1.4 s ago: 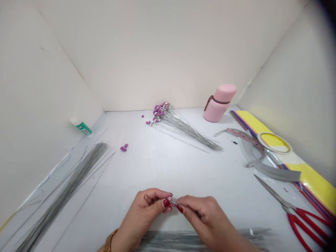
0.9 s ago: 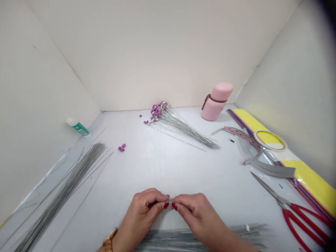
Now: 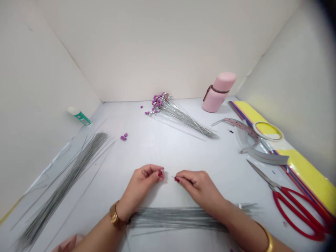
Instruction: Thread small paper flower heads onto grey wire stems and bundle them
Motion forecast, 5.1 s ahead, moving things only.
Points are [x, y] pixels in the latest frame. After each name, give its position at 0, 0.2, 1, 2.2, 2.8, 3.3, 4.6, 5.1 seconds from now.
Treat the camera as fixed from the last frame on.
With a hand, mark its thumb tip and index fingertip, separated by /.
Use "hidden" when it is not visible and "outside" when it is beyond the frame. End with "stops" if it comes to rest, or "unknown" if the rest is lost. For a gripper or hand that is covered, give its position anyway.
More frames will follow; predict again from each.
short metal needle tool: [175, 177] [172, 181] [170, 197] stops
purple paper flower head: [162, 172] [160, 170] [160, 169] [155, 164] [161, 172] [168, 182] [158, 142] [157, 141]
grey wire stem: hidden hidden hidden [224, 189] [228, 191] [225, 194] [203, 156] [204, 155]
left hand: [162, 173]/[165, 172] [159, 169]/[160, 167] [158, 171]/[161, 167] [152, 166]/[155, 162] [160, 174]/[162, 171] [168, 183]/[170, 181] unknown
right hand: [179, 179]/[174, 185] [179, 178]/[173, 175] [172, 223]/[173, 224] [192, 179]/[177, 172] [186, 179]/[175, 174] [179, 184]/[172, 186] [198, 156]/[193, 154] [199, 157]/[193, 161]

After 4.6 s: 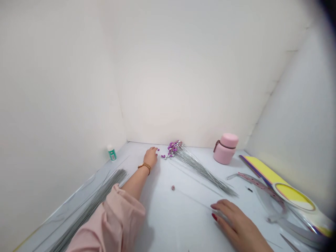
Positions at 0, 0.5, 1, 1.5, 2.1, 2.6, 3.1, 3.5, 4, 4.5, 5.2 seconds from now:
short metal needle tool: outside outside outside outside outside outside [189, 245] outside outside outside hidden
purple paper flower head: [159, 149] [159, 148] [168, 210] [168, 215] [174, 230] [180, 242] [182, 246] [182, 246] [184, 248] outside outside
right hand: [217, 213]/[212, 210] [218, 214]/[212, 219] outside outside outside outside [192, 251]/[187, 242] outside outside outside outside

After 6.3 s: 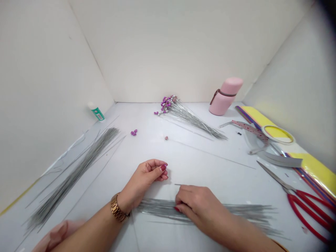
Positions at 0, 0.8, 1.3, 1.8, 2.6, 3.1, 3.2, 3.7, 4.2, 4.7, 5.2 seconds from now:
purple paper flower head: [165, 167] [173, 175] [170, 171] [169, 171] [169, 171] [177, 182] [177, 182] [171, 148] stops
grey wire stem: hidden [226, 193] [225, 187] [224, 187] [225, 187] [232, 197] [233, 196] [223, 166] stops
purple paper flower head: [134, 134] [134, 134] [134, 134] [134, 134] [134, 134] [134, 134] [134, 134] [134, 134] [146, 145] [161, 160] [168, 170]
left hand: [167, 166]/[168, 167] [172, 173]/[175, 174] [169, 170]/[173, 169] [168, 170]/[171, 169] [170, 169]/[172, 170] [180, 182]/[180, 185] [180, 182]/[180, 185] [150, 153]/[151, 144] [140, 128]/[138, 124] [159, 156]/[163, 154] [166, 170]/[169, 163]
right hand: [179, 205]/[179, 211] [185, 192]/[180, 195] [203, 183]/[181, 173] [204, 182]/[183, 172] [203, 182]/[183, 174] [192, 190]/[183, 191] [192, 193]/[182, 192] [203, 158]/[197, 157] [192, 168]/[185, 169] [184, 183]/[183, 188] [184, 177]/[182, 183]

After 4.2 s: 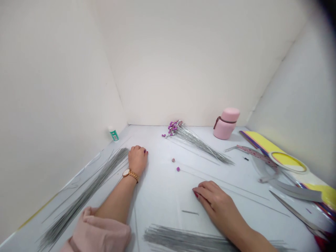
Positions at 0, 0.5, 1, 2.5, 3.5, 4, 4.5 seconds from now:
short metal needle tool: [190, 212] [185, 211] [189, 205] hidden [188, 207] stops
purple paper flower head: [155, 165] [168, 181] [175, 192] [187, 211] [173, 188] [181, 198] [175, 191]
grey wire stem: hidden hidden hidden hidden hidden [235, 227] [231, 217]
left hand: [149, 149]/[148, 145] [167, 177]/[170, 176] [174, 192]/[176, 185] [185, 214]/[191, 221] [172, 189]/[174, 187] [179, 197]/[183, 198] [174, 191]/[177, 190]
right hand: [198, 192]/[192, 194] [191, 209]/[191, 215] [190, 202]/[189, 208] [188, 214]/[188, 227] [189, 230]/[191, 235] [190, 221]/[186, 227] [204, 207]/[187, 198]

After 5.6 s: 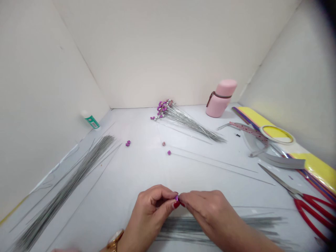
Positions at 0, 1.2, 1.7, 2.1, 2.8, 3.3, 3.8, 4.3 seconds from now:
purple paper flower head: [177, 199] [177, 198] [171, 189] [171, 190] [174, 193] [176, 197] stops
grey wire stem: [234, 206] [234, 207] [232, 200] [233, 199] [233, 202] [231, 201] [230, 202] [234, 206]
left hand: [179, 199]/[180, 203] [179, 197]/[179, 205] [171, 185]/[173, 187] [171, 187]/[175, 187] [176, 191]/[178, 197] [177, 195]/[179, 201] [177, 195]/[179, 202] [177, 197]/[181, 199]
right hand: [186, 200]/[183, 211] [189, 204]/[180, 209] [189, 192]/[180, 195] [189, 195]/[180, 198] [188, 201]/[182, 207] [189, 204]/[184, 215] [187, 204]/[182, 213] [183, 196]/[184, 212]

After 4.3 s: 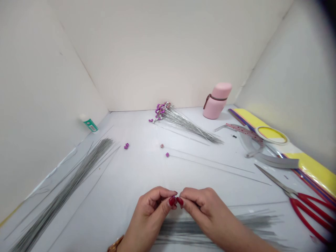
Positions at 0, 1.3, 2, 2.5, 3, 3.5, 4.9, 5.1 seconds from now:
short metal needle tool: [178, 198] [178, 198] [178, 198] [173, 198] hidden hidden [173, 185] [174, 185]
purple paper flower head: [175, 200] [166, 196] [163, 160] [164, 154] stops
grey wire stem: [230, 206] [227, 196] [217, 167] [219, 172] stops
purple paper flower head: [125, 148] [125, 148] [125, 148] [125, 148] [137, 149] [175, 190] [163, 176] [162, 174]
purple paper flower head: [127, 145] [127, 145] [127, 145] [127, 145] [146, 163] [176, 192] [176, 187] [173, 199]
left hand: [176, 199]/[179, 200] [171, 200]/[171, 182] [151, 176]/[147, 158] [123, 145]/[125, 140] [135, 149]/[139, 146] [176, 199]/[179, 179] [165, 177]/[166, 174] [164, 177]/[165, 174]
right hand: [181, 198]/[182, 214] [186, 195]/[179, 199] [197, 166]/[193, 161] [178, 191]/[180, 197] [183, 189]/[180, 195] [179, 187]/[177, 203] [180, 189]/[173, 189] [177, 195]/[170, 201]

